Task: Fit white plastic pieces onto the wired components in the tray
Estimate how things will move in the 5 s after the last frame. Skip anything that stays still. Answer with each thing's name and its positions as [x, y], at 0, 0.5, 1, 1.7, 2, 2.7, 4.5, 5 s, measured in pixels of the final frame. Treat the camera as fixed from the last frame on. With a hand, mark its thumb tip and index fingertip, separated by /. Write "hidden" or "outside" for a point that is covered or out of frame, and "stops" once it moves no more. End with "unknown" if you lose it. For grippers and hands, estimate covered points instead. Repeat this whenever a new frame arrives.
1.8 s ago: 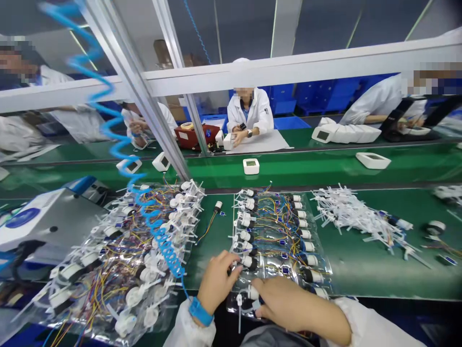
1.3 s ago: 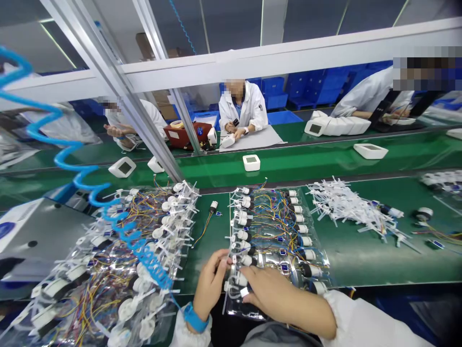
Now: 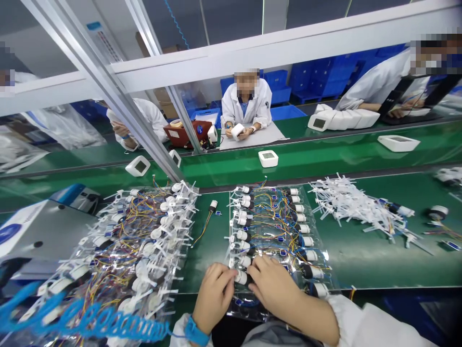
white and black wired pump: [213, 205] [213, 205] [213, 205] [213, 205] [213, 205] [213, 205] [250, 218] [254, 207]
left hand: [230, 277]/[237, 274] [231, 297]/[239, 292] [237, 286]/[238, 289] [238, 284]/[242, 286] [239, 286]/[243, 286] [212, 243]/[212, 242] unknown
right hand: [251, 286]/[250, 275] [255, 281]/[250, 279] [263, 303]/[261, 296] [272, 266]/[272, 272] [274, 267]/[275, 274] [277, 282]/[276, 287] [254, 220]/[249, 219] [265, 198]/[254, 198]

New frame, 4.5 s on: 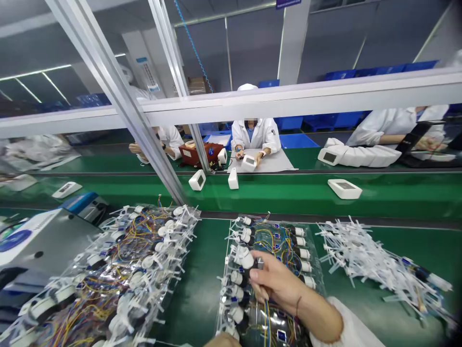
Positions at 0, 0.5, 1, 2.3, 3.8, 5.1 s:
white and black wired pump: [248, 261] [254, 245] [257, 244] [266, 254] [266, 254] [290, 239]
right hand: [249, 276]/[245, 267] [264, 247]/[252, 242] [263, 243]/[259, 240] [267, 245]/[267, 268] [268, 247]/[269, 265] [290, 235]/[291, 251]

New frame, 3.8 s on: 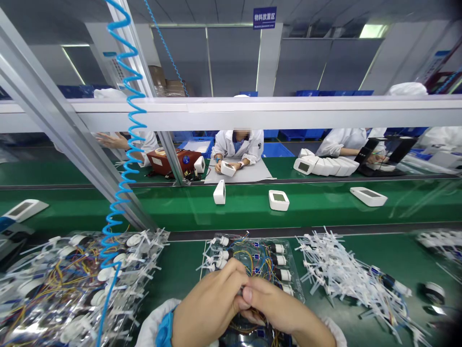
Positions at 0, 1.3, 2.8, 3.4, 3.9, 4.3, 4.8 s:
white and black wired pump: [243, 289] [270, 263] hidden [264, 253] [263, 258] [253, 269] [253, 270]
left hand: [246, 294]/[247, 297] [223, 284]/[233, 262] [216, 258]/[219, 254] [241, 267]/[245, 269] [234, 254]/[241, 254] [237, 258]/[245, 256] [240, 260]/[242, 262]
right hand: [243, 290]/[246, 310] [270, 266]/[271, 282] unknown

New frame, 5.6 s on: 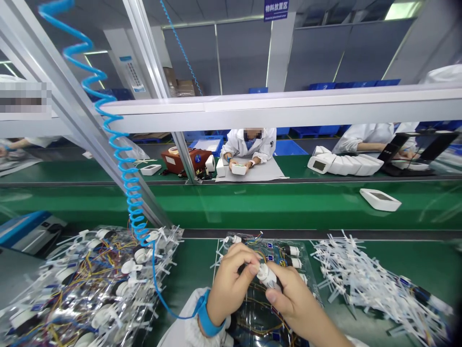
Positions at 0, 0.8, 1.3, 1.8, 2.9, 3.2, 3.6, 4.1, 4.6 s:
white and black wired pump: [269, 278] [271, 281] [273, 283] [273, 280] [273, 269] [262, 272] [263, 268] [266, 264] [268, 265]
white plastic tube connector: [256, 267] [261, 272] [262, 276] [263, 273] [252, 249] [246, 247] [247, 249] [255, 254] [257, 256]
left hand: [258, 263]/[259, 269] [264, 272]/[265, 275] [263, 272]/[264, 277] [264, 270]/[265, 275] [248, 249]/[241, 232] [241, 242]/[235, 241] [238, 254]/[245, 261] [252, 263]/[258, 268] [254, 263]/[259, 268]
right hand: [264, 292]/[266, 293] [267, 290]/[275, 296] [267, 295]/[277, 299] [267, 293]/[277, 296] [270, 271]/[267, 283] [259, 277]/[253, 270] [257, 274]/[247, 258] [259, 275]/[251, 258] [262, 273]/[255, 257]

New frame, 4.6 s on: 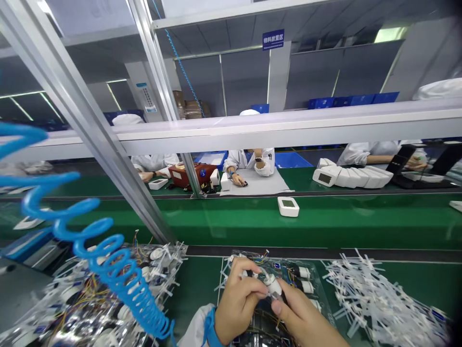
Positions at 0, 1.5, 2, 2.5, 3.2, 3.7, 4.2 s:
white and black wired pump: [274, 288] hidden hidden [274, 292] [274, 292] [274, 295] [264, 309]
white plastic tube connector: [263, 278] [262, 285] [265, 284] [265, 281] [265, 279] [264, 281] [251, 298]
left hand: [260, 286]/[265, 292] [267, 301]/[268, 300] [269, 300]/[270, 300] [263, 290]/[267, 296] [263, 288]/[270, 299] [266, 296]/[268, 303] [256, 329]/[262, 322]

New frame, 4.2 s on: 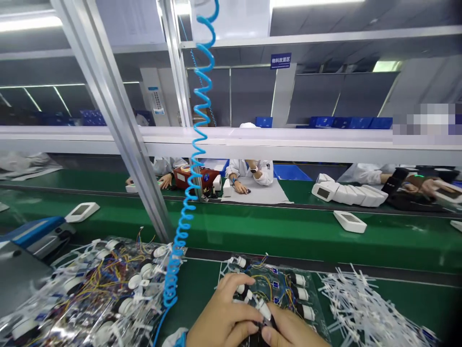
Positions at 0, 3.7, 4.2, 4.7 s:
clear plastic tray of wired pumps: [264, 321] [264, 321] [266, 334] [263, 308]

